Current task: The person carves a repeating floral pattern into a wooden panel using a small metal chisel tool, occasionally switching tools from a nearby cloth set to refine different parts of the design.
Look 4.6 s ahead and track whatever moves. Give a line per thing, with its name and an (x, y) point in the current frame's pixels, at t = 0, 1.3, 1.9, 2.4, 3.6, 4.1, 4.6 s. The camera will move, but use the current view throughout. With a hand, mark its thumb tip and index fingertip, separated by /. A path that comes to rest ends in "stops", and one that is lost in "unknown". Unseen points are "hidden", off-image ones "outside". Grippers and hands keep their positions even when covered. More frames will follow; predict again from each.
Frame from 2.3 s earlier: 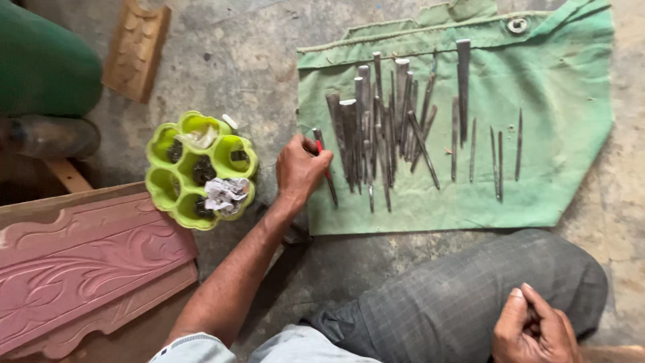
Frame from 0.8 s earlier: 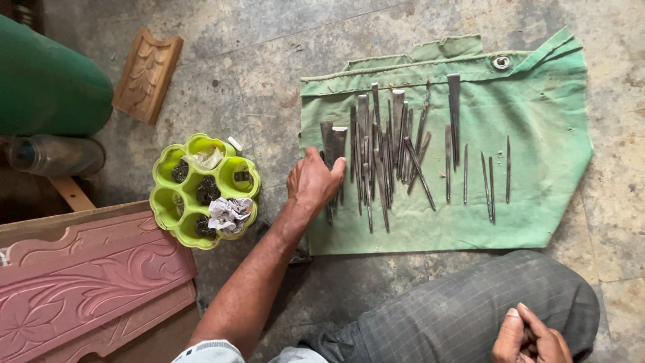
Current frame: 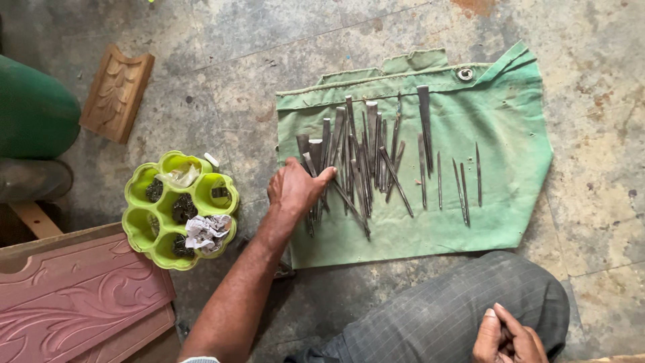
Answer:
left hand: (333, 172)/(292, 169) (335, 177)/(293, 168) (330, 129)/(331, 129) (362, 156)/(361, 145) outside outside outside
right hand: (491, 315)/(499, 311) (493, 312)/(500, 308) (502, 307)/(505, 305) (425, 332)/(429, 328) outside outside outside

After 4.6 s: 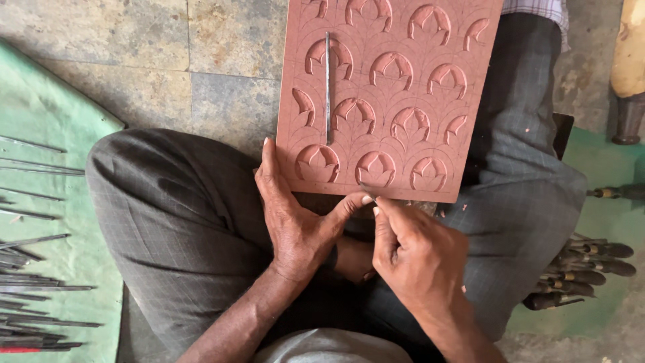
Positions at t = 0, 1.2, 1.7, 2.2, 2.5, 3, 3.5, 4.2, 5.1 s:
small thin metal chisel: (380, 203) (381, 207) (371, 205) (364, 198) (379, 206) (367, 204) stops
right hand: (377, 209)/(379, 195) (382, 211)/(386, 197) (372, 216)/(375, 201) (365, 205)/(368, 191) (379, 210)/(381, 192) (368, 212)/(370, 199) (365, 214)/(369, 196) (364, 208)/(368, 192) (365, 217)/(367, 195)

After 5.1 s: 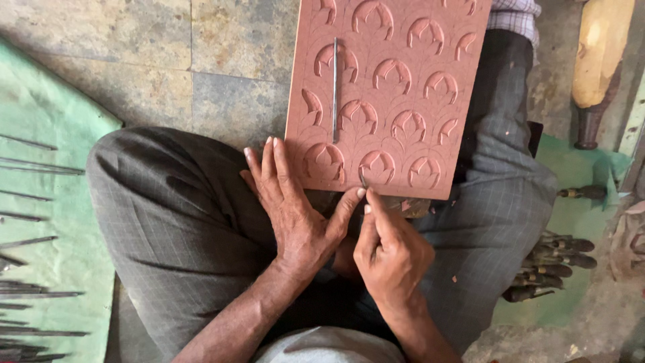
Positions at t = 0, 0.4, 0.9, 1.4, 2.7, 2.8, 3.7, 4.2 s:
small thin metal chisel: (367, 195) (366, 193) (376, 193) hidden (359, 120) (366, 125) (372, 134) (364, 136)
left hand: (361, 195)/(278, 145) (359, 193)/(278, 144) (357, 192)/(277, 145) (354, 192)/(274, 145) (372, 127)/(361, 116) (375, 128)/(359, 125) (388, 141)/(371, 145) (372, 129)/(357, 125)
right hand: (369, 209)/(371, 188) (371, 209)/(375, 186) (375, 208)/(379, 189) (385, 195)/(371, 175) (425, 181)/(455, 144) (424, 182)/(453, 147) stops

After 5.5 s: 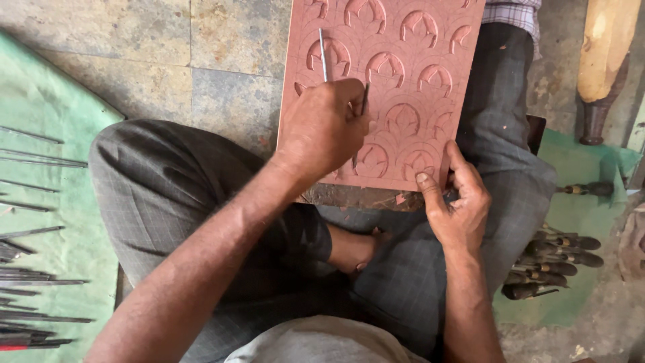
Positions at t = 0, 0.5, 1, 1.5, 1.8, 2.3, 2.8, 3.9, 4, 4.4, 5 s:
pink carved floral panel: (380, 88) (380, 85) (380, 85) (379, 81) (379, 81) (389, 82) (388, 81) (392, 75) (395, 77) (400, 83) (400, 83)
small thin metal chisel: (361, 123) (361, 132) (377, 135) (386, 161) (391, 174) (397, 194) (395, 193) (394, 184) (394, 183) (415, 172) (448, 154)
left hand: (363, 118)/(353, 115) (368, 130)/(358, 128) (368, 149)/(372, 133) (373, 217)/(372, 210) (389, 246)/(391, 234) (400, 195)/(399, 209) (389, 184)/(394, 197) (391, 191)/(393, 206) (394, 187)/(397, 204) (400, 169)/(404, 154) (281, 297)/(254, 317)
right hand: (422, 174)/(449, 142) (423, 173)/(450, 141) (422, 175)/(450, 144) (419, 196)/(453, 159) (383, 257)/(383, 235) (398, 227)/(402, 205) (391, 212)/(395, 218) (391, 221)/(398, 200) (392, 220)/(397, 197) (455, 217)/(463, 194) (466, 140)/(463, 136)

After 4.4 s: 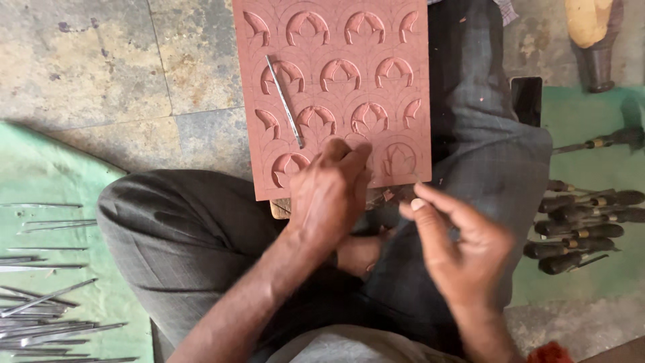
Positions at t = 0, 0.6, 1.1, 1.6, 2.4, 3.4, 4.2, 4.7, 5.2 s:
small thin metal chisel: (383, 171) (407, 147) (378, 135) (375, 131) (388, 139) (362, 66) (362, 76) (361, 82) (361, 82)
slim flat steel chisel: (284, 102) (284, 102) (284, 102) (284, 102) (284, 102) (284, 102) (312, 119) (306, 163) (298, 211)
left hand: (364, 171)/(366, 156) (283, 312)/(262, 333) (267, 302)/(262, 316) (267, 298)/(261, 315) (271, 296)/(265, 316) (327, 263)/(328, 219) (322, 263)/(327, 221) (356, 279)/(357, 259) (293, 236)/(299, 216)
right hand: (424, 208)/(424, 183) (421, 129)/(418, 126) (377, 116)/(378, 112) (370, 111)/(374, 115) (397, 111)/(399, 116) (364, 81)/(376, 77) (318, 91)/(314, 102) (419, 190)/(409, 177) (370, 219)/(381, 178)

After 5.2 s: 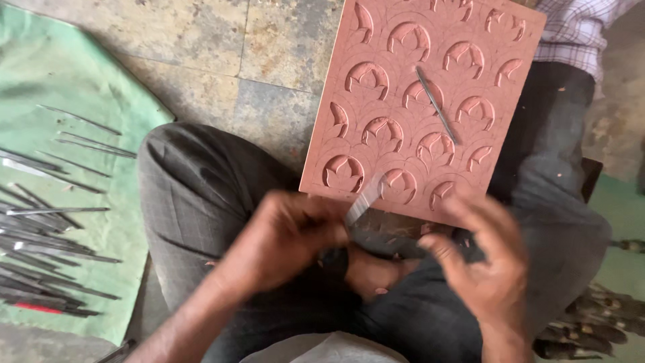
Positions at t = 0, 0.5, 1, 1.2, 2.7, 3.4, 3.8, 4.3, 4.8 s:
pink carved floral panel: (421, 103) (410, 97) (406, 96) (407, 96) (409, 102) stops
slim flat steel chisel: (355, 212) (312, 114) (318, 115) (321, 116) (336, 123) (302, 174) (303, 175) (328, 205) (308, 180)
left hand: (347, 235)/(360, 218) (325, 117)/(317, 114) (328, 119)/(320, 108) (330, 120)/(320, 114) (336, 119)/(332, 107) (316, 171)/(308, 173) (314, 173)/(308, 175) (328, 205)/(319, 205) (315, 182)/(308, 181)
right hand: (423, 241)/(451, 205) (443, 208)/(463, 180) (442, 203)/(461, 175) (443, 204)/(462, 176) (444, 206)/(466, 177) (441, 206)/(460, 176) stops

